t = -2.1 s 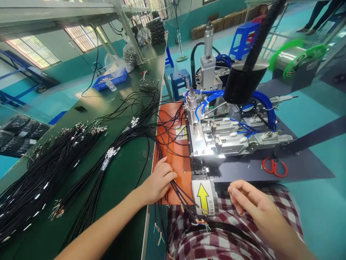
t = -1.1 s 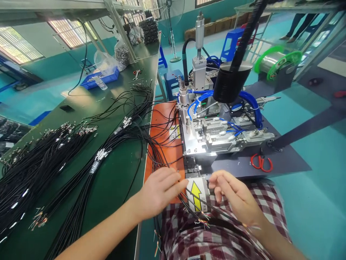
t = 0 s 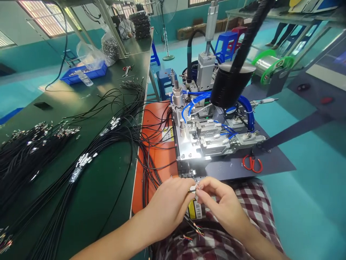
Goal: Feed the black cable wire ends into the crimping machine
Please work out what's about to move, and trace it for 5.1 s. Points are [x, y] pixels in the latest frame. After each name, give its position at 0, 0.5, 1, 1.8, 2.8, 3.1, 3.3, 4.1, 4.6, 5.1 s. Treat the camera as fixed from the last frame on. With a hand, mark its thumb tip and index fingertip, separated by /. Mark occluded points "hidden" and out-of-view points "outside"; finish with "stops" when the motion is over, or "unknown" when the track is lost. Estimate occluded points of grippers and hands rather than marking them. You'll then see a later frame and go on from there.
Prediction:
black cable with stripped wire ends: [192, 190] [195, 181] [195, 180] [195, 181] [195, 180] [193, 182] [195, 182] [192, 180] [194, 183] [197, 187]
left hand: [194, 193]/[198, 194] [196, 184]/[201, 180] [195, 184]/[199, 181] [194, 186]/[198, 190] [197, 182]/[199, 178] [198, 180]/[196, 183] [199, 181]/[196, 185] [196, 178]/[193, 184] [197, 181]/[194, 191] [201, 188]/[196, 191]
right hand: [196, 190]/[198, 194] [198, 180]/[200, 181] [199, 177]/[202, 183] [204, 180]/[203, 184] [199, 181]/[200, 189] [197, 183]/[198, 189] [199, 183]/[199, 189] [198, 182]/[198, 184] [197, 180]/[199, 185] [199, 184]/[202, 188]

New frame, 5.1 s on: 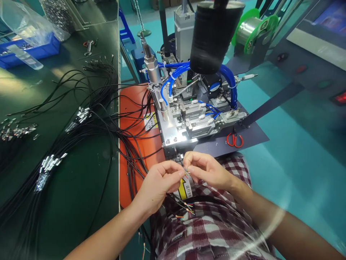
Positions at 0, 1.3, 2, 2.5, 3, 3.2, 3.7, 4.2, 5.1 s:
black cable with stripped wire ends: [184, 172] [181, 168] [183, 168] [179, 157] stops
left hand: [188, 172]/[183, 176] [184, 168]/[181, 169] [183, 171]/[182, 173] [174, 164]/[182, 160] [171, 162]/[180, 158] [171, 163]/[179, 159] [171, 162]/[180, 159] [172, 162]/[179, 158] [174, 165]/[179, 159]
right hand: [186, 168]/[189, 172] [185, 165]/[187, 171] [191, 162]/[193, 168] [185, 153]/[190, 160] [183, 152]/[187, 159] stops

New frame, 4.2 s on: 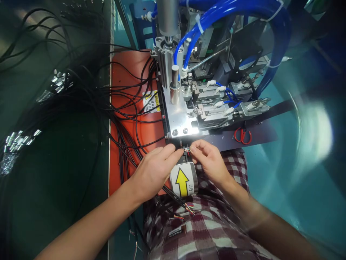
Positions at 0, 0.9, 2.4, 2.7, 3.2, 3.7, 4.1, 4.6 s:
black cable with stripped wire ends: [183, 150] [184, 149] [186, 147] [189, 144] [187, 146] [188, 147] [187, 148] [185, 149]
right hand: [189, 146]/[193, 153] [189, 147]/[191, 154] [191, 143]/[192, 152] [191, 144]/[192, 153] [188, 154]/[189, 159] [194, 150]/[193, 155] [192, 143]/[191, 149] [189, 142]/[188, 148]

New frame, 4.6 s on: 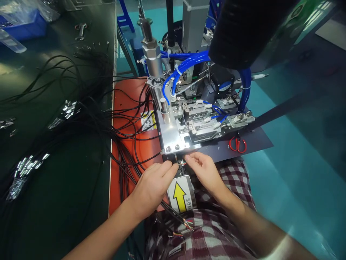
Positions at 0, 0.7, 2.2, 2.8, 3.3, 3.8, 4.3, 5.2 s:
black cable with stripped wire ends: [178, 165] [178, 165] [182, 166] [150, 154] stops
black cable with stripped wire ends: hidden hidden hidden hidden hidden [154, 204] [163, 199] [184, 181]
left hand: [171, 172]/[178, 167] [170, 173]/[179, 166] [170, 174]/[181, 167] [149, 187]/[161, 171] [154, 190]/[157, 169] [150, 198]/[157, 191] [151, 197]/[153, 201] [188, 182]/[186, 186]
right hand: [185, 156]/[184, 162] [185, 158]/[186, 163] [185, 158]/[187, 167] [184, 160]/[187, 168] [207, 159]/[201, 162] [213, 179]/[210, 179] [195, 204]/[191, 197] [194, 170]/[192, 176]

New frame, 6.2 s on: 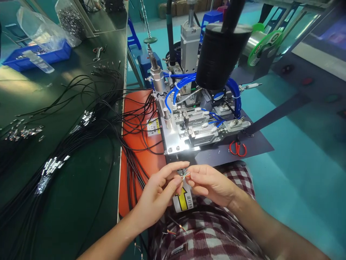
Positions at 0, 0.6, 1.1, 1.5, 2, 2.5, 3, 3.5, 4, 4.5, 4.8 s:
black cable with stripped wire ends: [182, 177] [181, 178] [177, 179] [178, 177] [181, 182] [180, 178] [180, 178] [180, 165] stops
left hand: [183, 178]/[188, 165] [183, 175]/[179, 174] [180, 171]/[179, 179] [180, 172]/[179, 180] [183, 180]/[181, 185] [184, 175]/[180, 182] [183, 173]/[179, 181] [175, 170]/[183, 168] [171, 171]/[183, 166] stops
right hand: [188, 176]/[190, 184] [184, 179]/[187, 186] [179, 179]/[180, 187] [182, 176]/[184, 179] [184, 178]/[188, 182] [186, 173]/[185, 177] [184, 176]/[187, 182] [188, 162]/[192, 167] stops

